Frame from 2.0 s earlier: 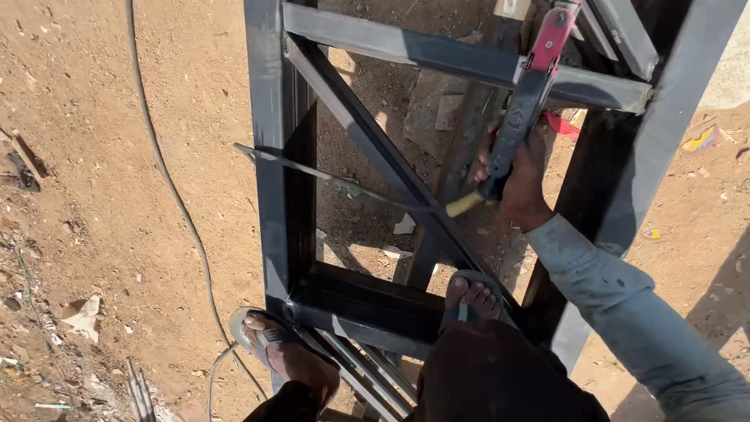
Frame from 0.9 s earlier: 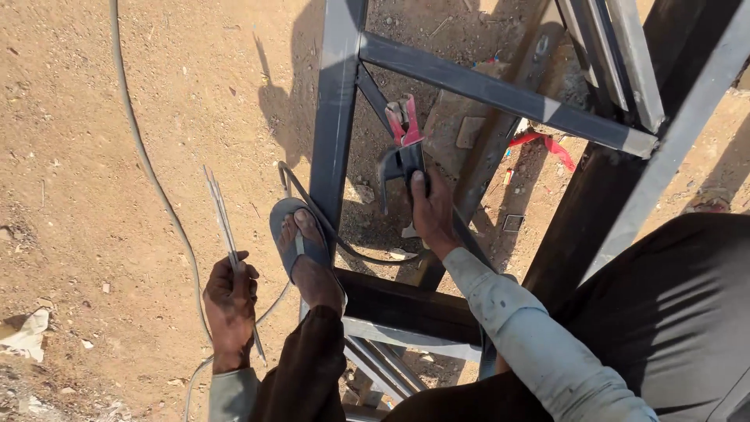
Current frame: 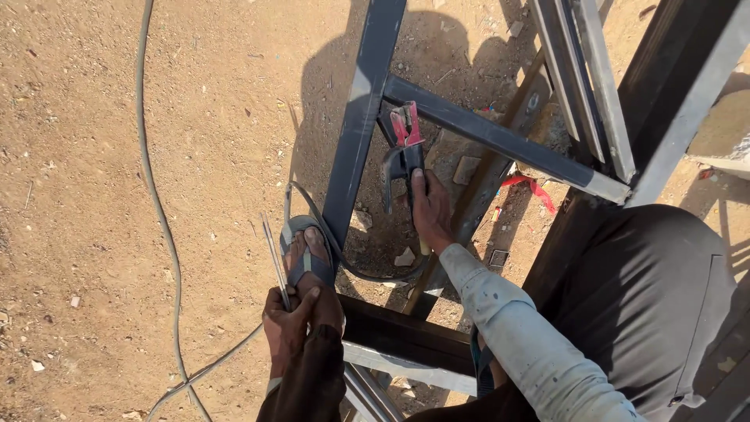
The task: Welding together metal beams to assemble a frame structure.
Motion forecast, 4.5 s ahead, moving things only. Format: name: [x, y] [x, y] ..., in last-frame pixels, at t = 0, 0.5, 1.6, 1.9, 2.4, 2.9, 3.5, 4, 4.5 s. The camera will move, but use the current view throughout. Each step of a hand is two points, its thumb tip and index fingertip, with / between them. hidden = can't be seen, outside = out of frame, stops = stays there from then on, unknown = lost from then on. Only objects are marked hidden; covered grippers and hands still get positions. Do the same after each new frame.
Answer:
right hand: [415, 171]/[406, 184] [419, 172]/[409, 186] [423, 169]/[411, 181] [424, 170]/[412, 183] [425, 167]/[413, 182] stops

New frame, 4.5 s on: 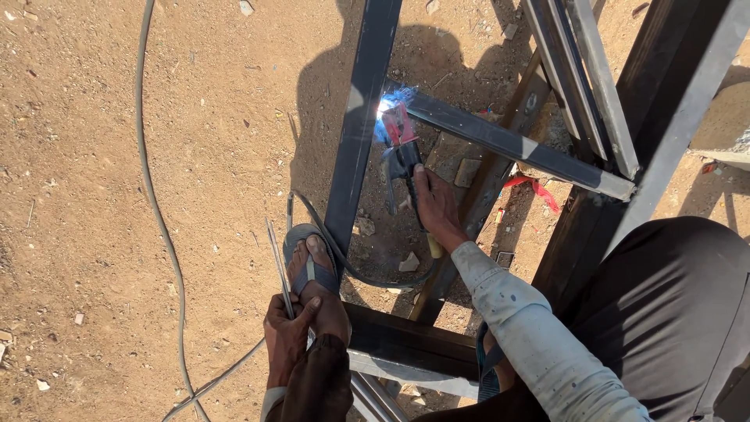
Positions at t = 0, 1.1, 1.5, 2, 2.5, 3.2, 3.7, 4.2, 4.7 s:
red and black electrode holder: [407, 155] [409, 155] [409, 154] [415, 157] [411, 154] [433, 155] [467, 143] [389, 157] [377, 139]
bunch of welding rods: [282, 279] [285, 278] [286, 280] [288, 282] [289, 283] [287, 280] [290, 233] [301, 243] [266, 223]
left hand: [319, 300]/[302, 305] [321, 300]/[304, 306] [323, 300]/[305, 305] [324, 301]/[305, 306] [327, 301]/[307, 307] [313, 298]/[299, 301] [293, 266]/[301, 257] [305, 259]/[315, 262] [275, 227]/[288, 222]
right hand: [418, 169]/[410, 192] [422, 167]/[409, 178] [423, 167]/[414, 191] [431, 166]/[419, 192] [425, 165]/[412, 185] [440, 163]/[422, 186] [490, 184]/[460, 156] [402, 216]/[393, 158] [397, 188]/[399, 134]

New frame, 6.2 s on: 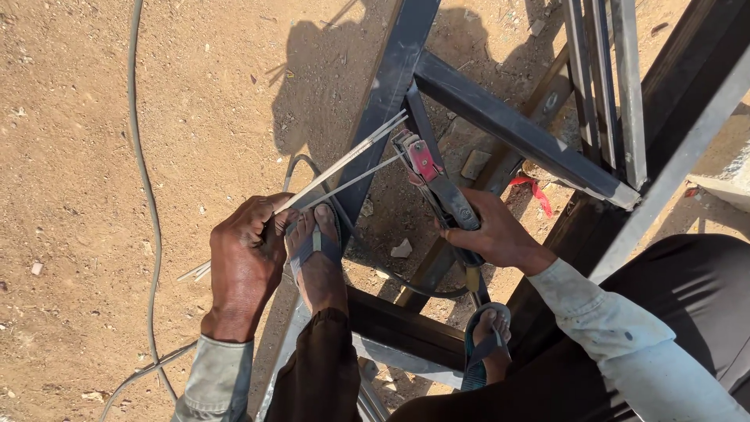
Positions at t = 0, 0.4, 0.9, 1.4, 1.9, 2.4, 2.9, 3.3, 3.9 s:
red and black electrode holder: [437, 185] [433, 196] [428, 197] [499, 211] [489, 241] [487, 260] [466, 290] [521, 282] [507, 263]
bunch of welding rods: [299, 196] [298, 203] [294, 204] [306, 176] [300, 186] [282, 151] [301, 136] [279, 195] [297, 231]
single long welding rod: [319, 199] [314, 206] [306, 209] [355, 171] [340, 195] [372, 191] [392, 202] [496, 168] [480, 162]
left hand: [291, 214]/[289, 200] [286, 215]/[290, 202] [287, 214]/[287, 201] [275, 199]/[263, 195] [314, 205]/[288, 187] [298, 175]/[268, 166] [317, 169]/[293, 170] [291, 211]/[286, 212] [320, 256]/[306, 264]
right hand: [448, 238]/[440, 223] [442, 247]/[436, 220] [438, 250]/[429, 231] [483, 269]/[483, 202] [479, 309]/[459, 242] [478, 326]/[456, 260] [441, 353]/[432, 289] [480, 303]/[495, 274] [455, 286]/[482, 261]

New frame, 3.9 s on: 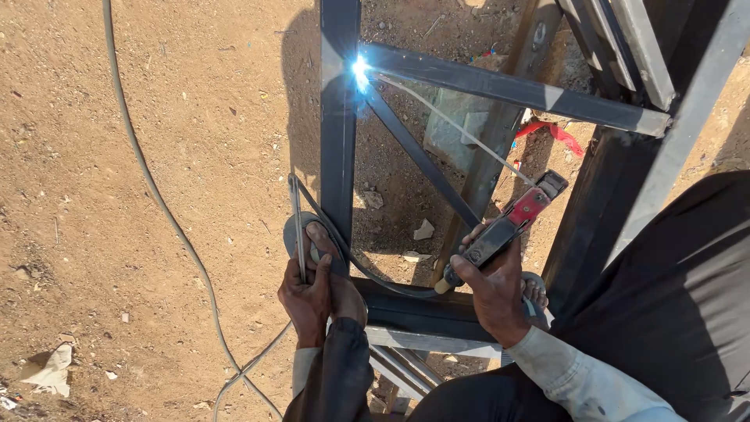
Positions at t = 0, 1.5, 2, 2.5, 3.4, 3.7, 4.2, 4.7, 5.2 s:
single long welding rod: [455, 124] [462, 120] [468, 113] [458, 117] [444, 131] [447, 135] [443, 138] [443, 144] [446, 145]
left hand: [327, 258]/[317, 268] [326, 256]/[317, 267] [328, 256]/[312, 246] [324, 255]/[315, 256] [326, 260]/[312, 252] [326, 260]/[308, 248] [323, 259]/[311, 264] [321, 259]/[312, 269] [322, 261]/[304, 247]
right hand: [456, 263]/[483, 229] [462, 263]/[491, 230] [485, 254]/[493, 228] [457, 264]/[489, 231] [441, 272]/[476, 236] [441, 272]/[478, 237] [442, 275]/[477, 239] stops

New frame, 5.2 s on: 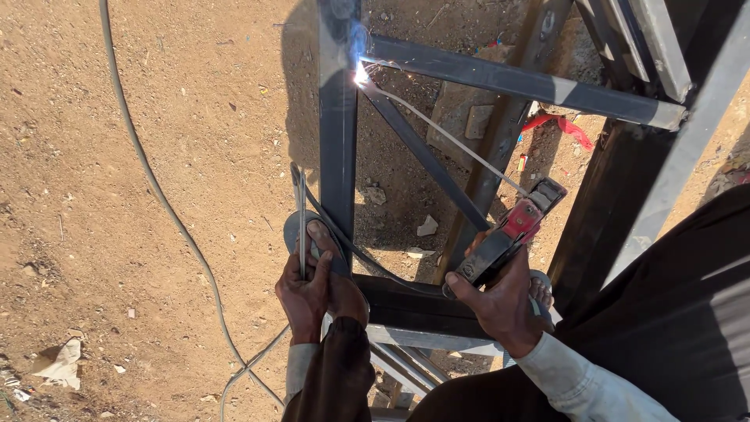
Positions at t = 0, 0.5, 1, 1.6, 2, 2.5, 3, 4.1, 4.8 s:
red and black electrode holder: [510, 234] [508, 235] [503, 232] [543, 240] [531, 170] [635, 112] [521, 240] [494, 220] [496, 227]
bunch of welding rods: [302, 234] [302, 234] [302, 233] [290, 227] [137, 119] hidden hidden outside outside
single long welding rod: [451, 138] [451, 139] [446, 138] [499, 110] [491, 44] [487, 97] [484, 140] [457, 131] [461, 136]
left hand: [328, 256]/[310, 241] [328, 255]/[308, 240] [327, 257]/[308, 239] [311, 249]/[305, 258] [163, 152]/[181, 146] unknown
right hand: [450, 278]/[484, 240] [448, 279]/[480, 243] [446, 277]/[479, 239] [465, 275]/[503, 232] [449, 212]/[499, 172] [553, 160]/[599, 112] [471, 273]/[523, 227] [440, 253]/[496, 215] [441, 257]/[495, 214]

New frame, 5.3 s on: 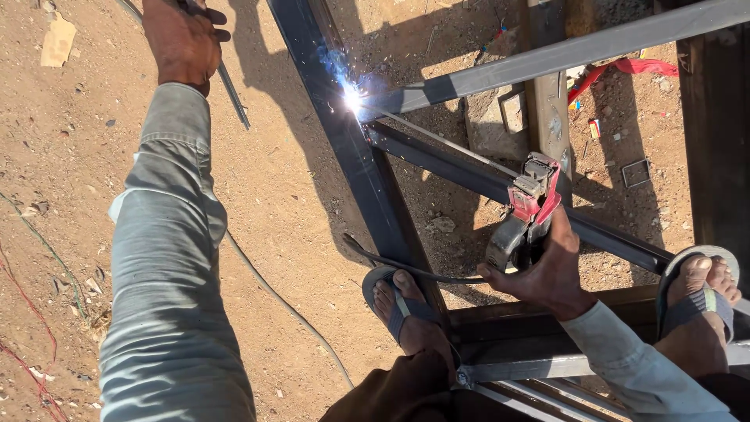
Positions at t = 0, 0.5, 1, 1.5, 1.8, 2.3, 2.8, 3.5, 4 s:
red and black electrode holder: [525, 212] [529, 204] [532, 202] [536, 199] [537, 200] [539, 198] [538, 195] [538, 194] [536, 188]
left hand: outside/[193, 1] outside outside/[196, 0] outside/[198, 0] outside/[208, 4] outside/[199, 4] outside/[198, 3] outside/[193, 2] outside/[189, 2]
right hand: [479, 263]/[525, 194] [481, 262]/[528, 194] [484, 257]/[530, 191] [487, 261]/[528, 196] [490, 261]/[531, 196] [491, 259]/[531, 200] [490, 258]/[533, 194] [493, 256]/[536, 189] [492, 255]/[538, 183]

